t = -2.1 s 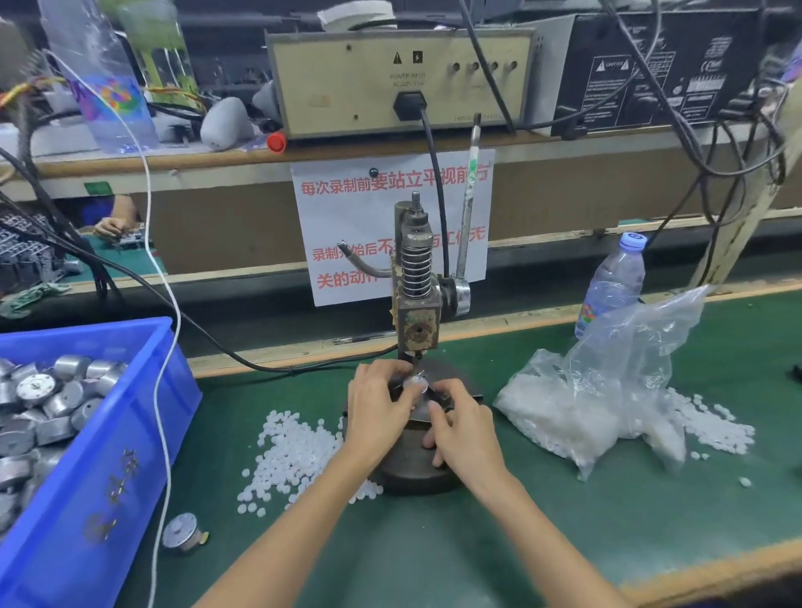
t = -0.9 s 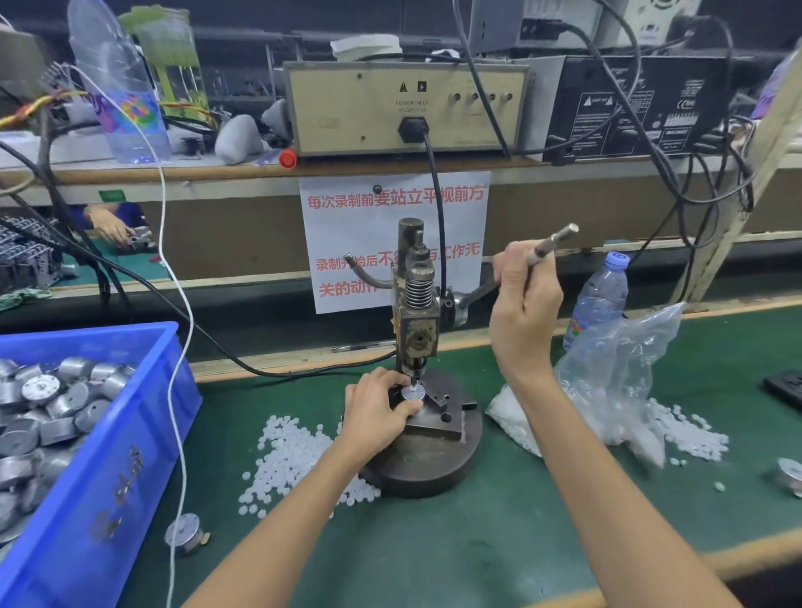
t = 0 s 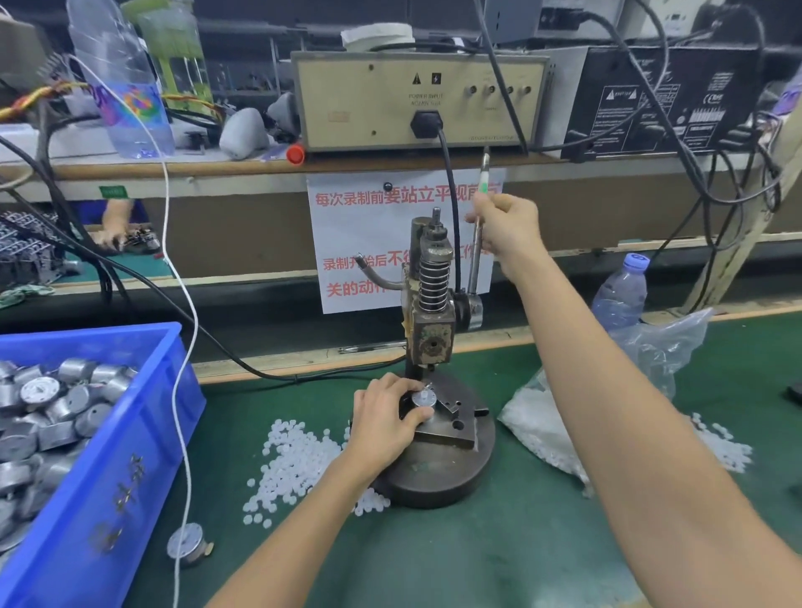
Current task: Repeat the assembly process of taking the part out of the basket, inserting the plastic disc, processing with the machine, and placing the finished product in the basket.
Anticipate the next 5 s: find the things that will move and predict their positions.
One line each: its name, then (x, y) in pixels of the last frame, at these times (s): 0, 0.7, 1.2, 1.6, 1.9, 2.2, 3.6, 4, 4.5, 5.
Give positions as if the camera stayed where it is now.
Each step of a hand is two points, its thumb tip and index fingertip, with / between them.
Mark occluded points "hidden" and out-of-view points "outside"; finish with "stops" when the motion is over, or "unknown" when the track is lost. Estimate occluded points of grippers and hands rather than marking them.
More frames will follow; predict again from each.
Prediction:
small silver cylindrical motor: (425, 399) (447, 415) (660, 535) outside outside outside hidden hidden hidden hidden
left hand: (430, 398)/(423, 377) (456, 424)/(446, 408) (673, 553)/(663, 529) outside outside outside (59, 392)/(70, 351) outside outside outside
right hand: (479, 195)/(468, 209) (455, 412)/(445, 409) (670, 537)/(656, 524) outside outside outside (151, 384)/(127, 389) outside (6, 467)/outside outside

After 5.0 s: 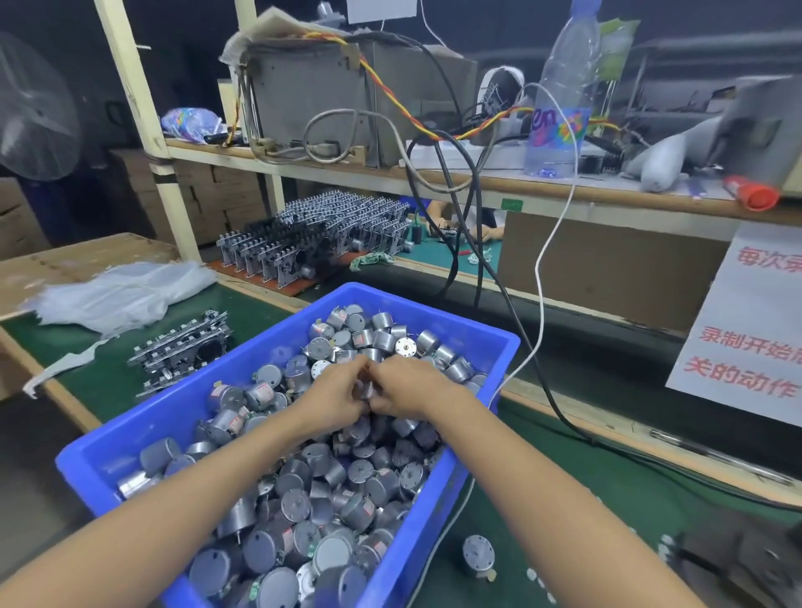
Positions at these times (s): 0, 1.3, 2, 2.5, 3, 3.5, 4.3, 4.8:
small silver cylindrical motor: (366, 390) outside outside outside outside outside outside outside
left hand: (362, 402)/(369, 381) outside outside outside outside outside outside outside
right hand: (371, 393)/(373, 378) outside outside outside outside outside outside outside

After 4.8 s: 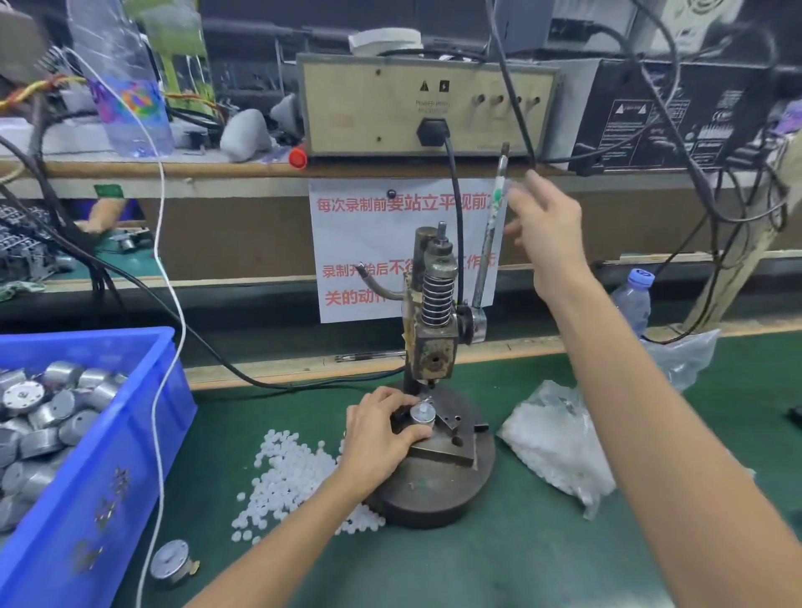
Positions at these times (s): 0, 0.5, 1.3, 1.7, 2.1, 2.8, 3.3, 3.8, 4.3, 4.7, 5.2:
metal press lever: (490, 232) (545, 291) (490, 231) stops
small silver cylindrical motor: (424, 414) (423, 414) (423, 411) (456, 451) (631, 577) outside hidden hidden hidden hidden hidden
left hand: (433, 420)/(420, 395) (433, 419)/(419, 394) (433, 419)/(422, 397) (468, 462)/(456, 439) (637, 599)/(636, 580) outside outside (617, 506)/(625, 482) (176, 420)/(183, 393) outside outside
right hand: (510, 195)/(523, 177) (560, 255)/(538, 276) (498, 285)/(499, 257) (468, 465)/(471, 450) (613, 581)/(619, 566) outside outside (599, 482)/(604, 486) (168, 401)/(166, 408) outside/(4, 441) (24, 487)/(9, 463)

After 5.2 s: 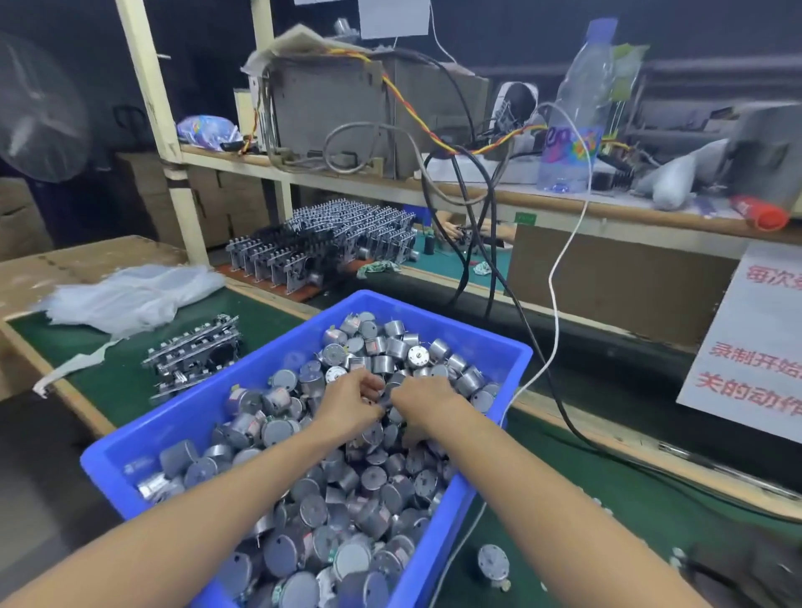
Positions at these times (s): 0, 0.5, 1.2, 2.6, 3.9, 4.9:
small silver cylindrical motor: hidden (443, 373) (698, 605) outside outside outside
left hand: (384, 404)/(381, 386) (421, 367)/(424, 377) (665, 584)/outside outside outside outside
right hand: (406, 425)/(399, 401) (431, 386)/(439, 355) (703, 603)/(703, 572) outside outside outside

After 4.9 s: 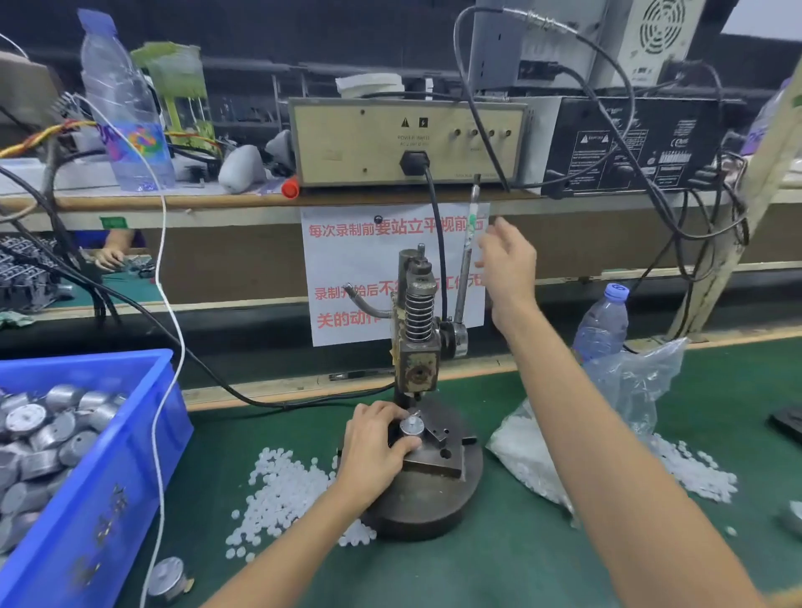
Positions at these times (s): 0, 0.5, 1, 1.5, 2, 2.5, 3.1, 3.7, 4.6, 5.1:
metal press lever: (467, 253) (514, 306) (514, 310) (468, 267) stops
small silver cylindrical motor: (412, 426) (412, 425) (413, 425) (413, 426) (507, 480) outside outside hidden hidden hidden
left hand: (418, 428)/(409, 406) (418, 426)/(405, 405) (418, 427)/(405, 406) (417, 427)/(406, 405) (493, 496)/(502, 472) outside outside outside (259, 449)/(266, 426) outside/(0, 451)
right hand: (480, 238)/(489, 222) (507, 273)/(504, 303) (519, 278)/(511, 300) (465, 385)/(458, 378) (491, 485)/(493, 472) outside outside outside (253, 439)/(250, 445) (25, 451)/(18, 451)

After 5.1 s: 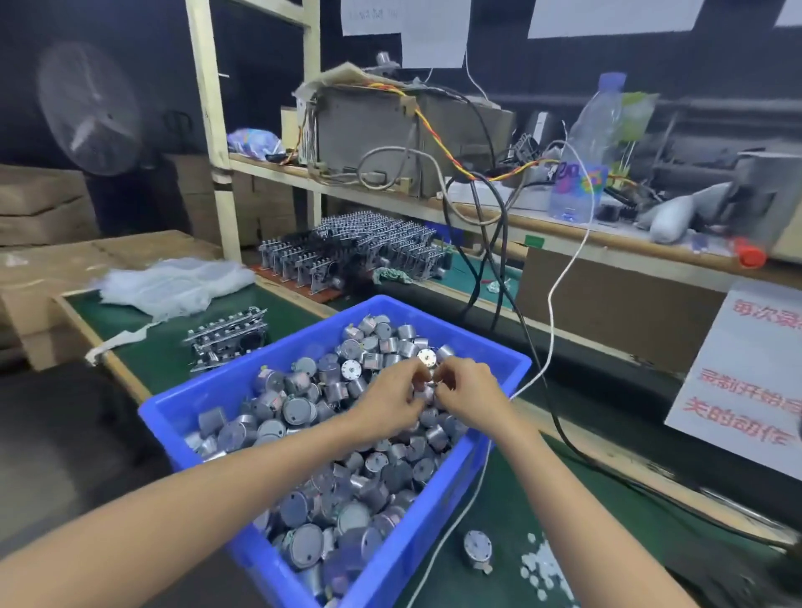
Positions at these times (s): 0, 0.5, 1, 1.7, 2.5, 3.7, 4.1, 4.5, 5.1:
small silver cylindrical motor: hidden hidden hidden (528, 385) outside outside outside outside outside
left hand: (422, 393)/(429, 379) (405, 404)/(407, 388) (408, 410)/(415, 387) (502, 384)/(519, 382) outside outside outside outside outside
right hand: (440, 387)/(435, 384) (440, 382)/(431, 373) (442, 396)/(439, 385) (523, 389)/(521, 374) outside/(621, 594) outside outside outside outside

